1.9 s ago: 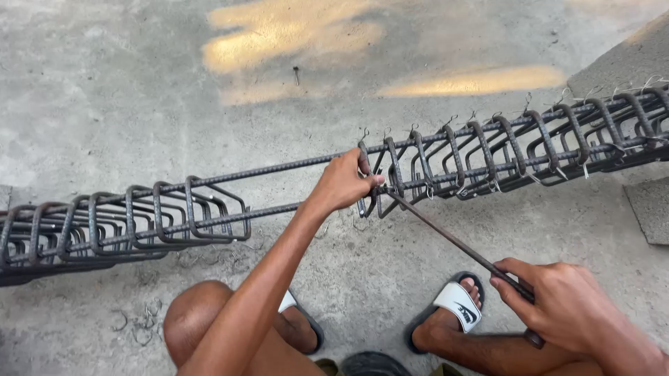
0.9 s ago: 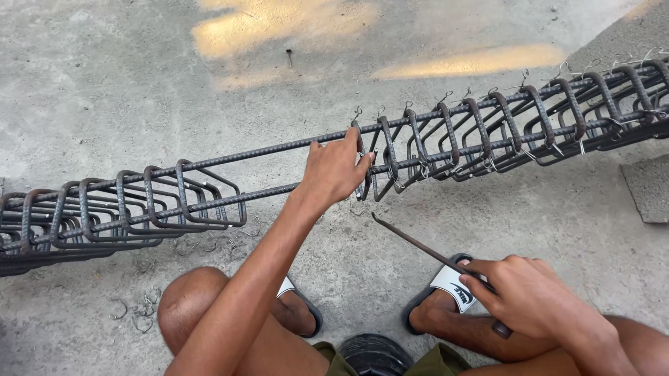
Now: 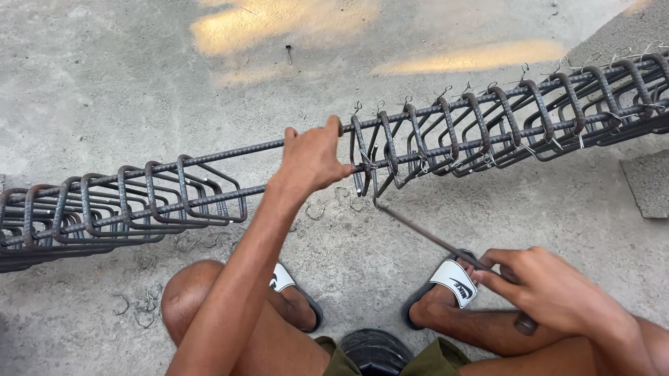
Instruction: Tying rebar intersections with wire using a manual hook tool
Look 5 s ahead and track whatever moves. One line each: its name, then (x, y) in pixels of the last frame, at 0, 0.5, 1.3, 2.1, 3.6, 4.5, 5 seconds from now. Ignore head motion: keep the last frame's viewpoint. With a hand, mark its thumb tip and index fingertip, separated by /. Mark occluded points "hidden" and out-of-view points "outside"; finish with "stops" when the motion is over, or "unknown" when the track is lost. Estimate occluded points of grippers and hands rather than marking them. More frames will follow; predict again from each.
T-handled metal hook tool: (452, 250) (422, 177) (383, 180) (380, 173) (380, 169) (426, 147) (454, 134)
left hand: (348, 169)/(333, 132) (371, 187)/(348, 120) (372, 185)/(354, 121) (373, 183)/(354, 120) (373, 181)/(354, 117) (306, 132)/(286, 136) (325, 225)/(322, 220)
right hand: (479, 276)/(488, 286) (429, 209)/(415, 216) (389, 209)/(380, 219) (385, 204)/(377, 214) (390, 199)/(380, 209) (432, 180)/(418, 188) (463, 171)/(448, 179)

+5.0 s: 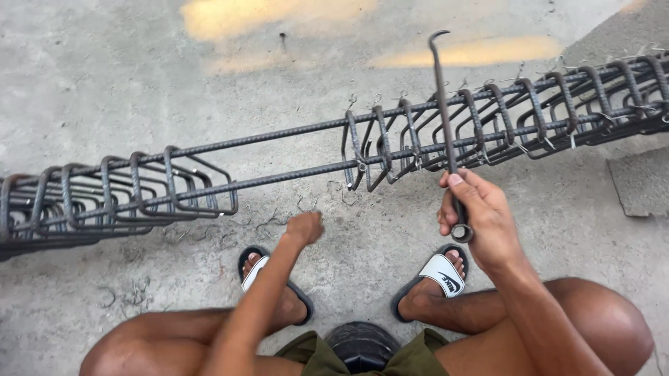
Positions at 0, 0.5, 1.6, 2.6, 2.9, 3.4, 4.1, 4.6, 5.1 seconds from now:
T-handled metal hook tool: (447, 138) (427, 139) (421, 128) (432, 116) stops
short piece of tie wire: hidden hidden hidden (397, 174) (385, 187) (384, 243) (382, 241) (380, 239) (403, 214)
left hand: (319, 227)/(316, 221) (312, 221)/(311, 217) (320, 225)/(312, 221) (382, 163)/(387, 164) (382, 188)/(384, 188) (381, 244)/(382, 257) (361, 315)/(355, 316) (374, 239)/(366, 256) (393, 209)/(393, 235)
right hand: (457, 177)/(441, 185) (435, 181)/(436, 180) (427, 175)/(429, 149) (439, 148)/(422, 146) (388, 204)/(390, 199) (393, 255)/(391, 262) (388, 307)/(381, 301) (385, 244)/(390, 226) (401, 213)/(410, 210)

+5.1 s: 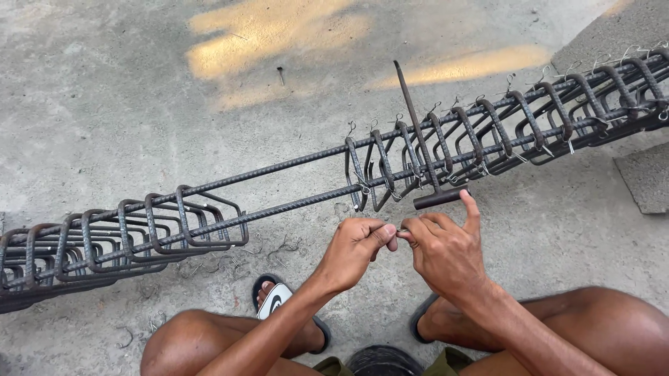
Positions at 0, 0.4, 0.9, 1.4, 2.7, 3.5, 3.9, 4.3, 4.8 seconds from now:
T-handled metal hook tool: (420, 136) (420, 136) (417, 142) (414, 143) (412, 196) (430, 177) (426, 179) (422, 179) (426, 171)
short piece of tie wire: (400, 232) (391, 242) (380, 265) (378, 277) hidden hidden hidden hidden hidden
left hand: (389, 228)/(391, 254) (376, 240)/(372, 262) (376, 263)/(360, 276) (370, 280)/(358, 284) (354, 297)/(350, 304) (350, 295)/(347, 301) stops
right hand: (399, 231)/(408, 227) (403, 241)/(406, 235) (441, 175)/(452, 146) (433, 196)/(441, 147) (417, 233)/(422, 255) (431, 213)/(429, 232) (425, 214)/(426, 234) (424, 216)/(426, 234) (427, 205)/(430, 228)

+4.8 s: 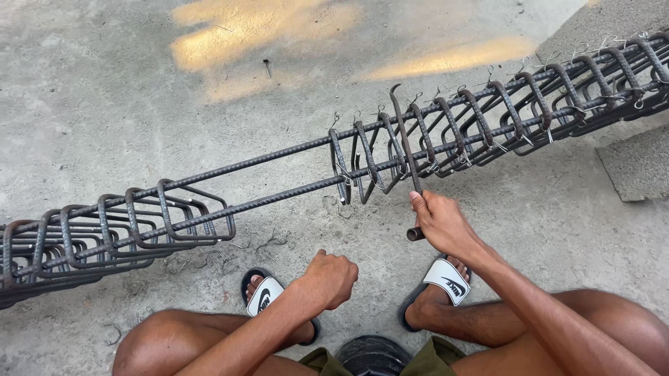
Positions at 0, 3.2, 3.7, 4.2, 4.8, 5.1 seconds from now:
T-handled metal hook tool: (411, 163) (435, 141) stops
short piece of tie wire: hidden hidden hidden hidden (381, 256) (373, 243)

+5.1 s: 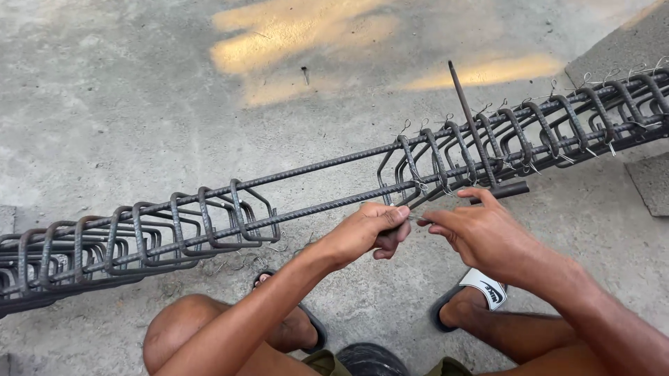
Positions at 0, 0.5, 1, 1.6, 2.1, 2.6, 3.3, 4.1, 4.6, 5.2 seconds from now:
short piece of tie wire: (415, 217) (407, 253) (412, 215) (409, 226) (419, 228) (413, 215) (408, 205) (506, 127) (561, 82) (477, 258)
rectangular steel stirrup: (253, 213) (253, 213) (253, 213) (253, 213) (253, 213) (253, 213) (253, 213) (246, 206) (253, 211) (375, 177)
left hand: (405, 205)/(401, 238) (396, 249)/(376, 265) (407, 219)/(386, 242) (397, 237)/(383, 253) (414, 221)/(401, 228) (406, 205)/(409, 210) (403, 199)/(406, 198) (232, 189)/(210, 208) (240, 198)/(233, 220) (372, 178)/(374, 182)
right hand: (433, 233)/(431, 227) (424, 259)/(426, 261) (426, 218)/(438, 224) (420, 228)/(430, 254) (426, 233)/(420, 260) (424, 229)/(421, 254) (415, 225)/(415, 230) (497, 183)/(490, 192) (565, 126)/(549, 130) (520, 291)/(526, 282)

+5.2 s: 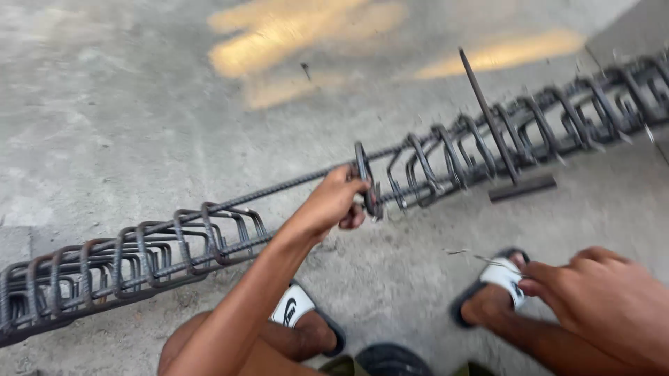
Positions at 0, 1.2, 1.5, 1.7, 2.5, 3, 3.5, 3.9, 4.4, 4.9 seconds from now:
T-handled metal hook tool: (492, 125) (492, 125) (492, 125) (492, 125) (492, 125) (492, 125) (492, 125) (492, 125) (470, 143) (479, 131)
short piece of tie wire: (483, 258) (430, 272) (425, 268) (427, 267) (423, 234) (429, 274) (428, 274) (416, 278) (384, 250) (413, 260)
left hand: (365, 183)/(368, 186) (379, 175)/(376, 175) (379, 179)/(378, 182) (380, 181)/(379, 189) (380, 178)/(357, 211) (412, 274)/(404, 298) (408, 268)/(401, 294) (398, 276)/(379, 299) (374, 253)/(359, 267) (383, 271)/(383, 269)
right hand: (530, 292)/(537, 281) (449, 303)/(492, 335) (462, 287)/(490, 303) (465, 285)/(491, 302) (459, 259)/(477, 283) (449, 283)/(475, 294) (451, 285)/(471, 294) (453, 298)/(447, 286) (502, 178)/(507, 158) (486, 181)/(503, 128)

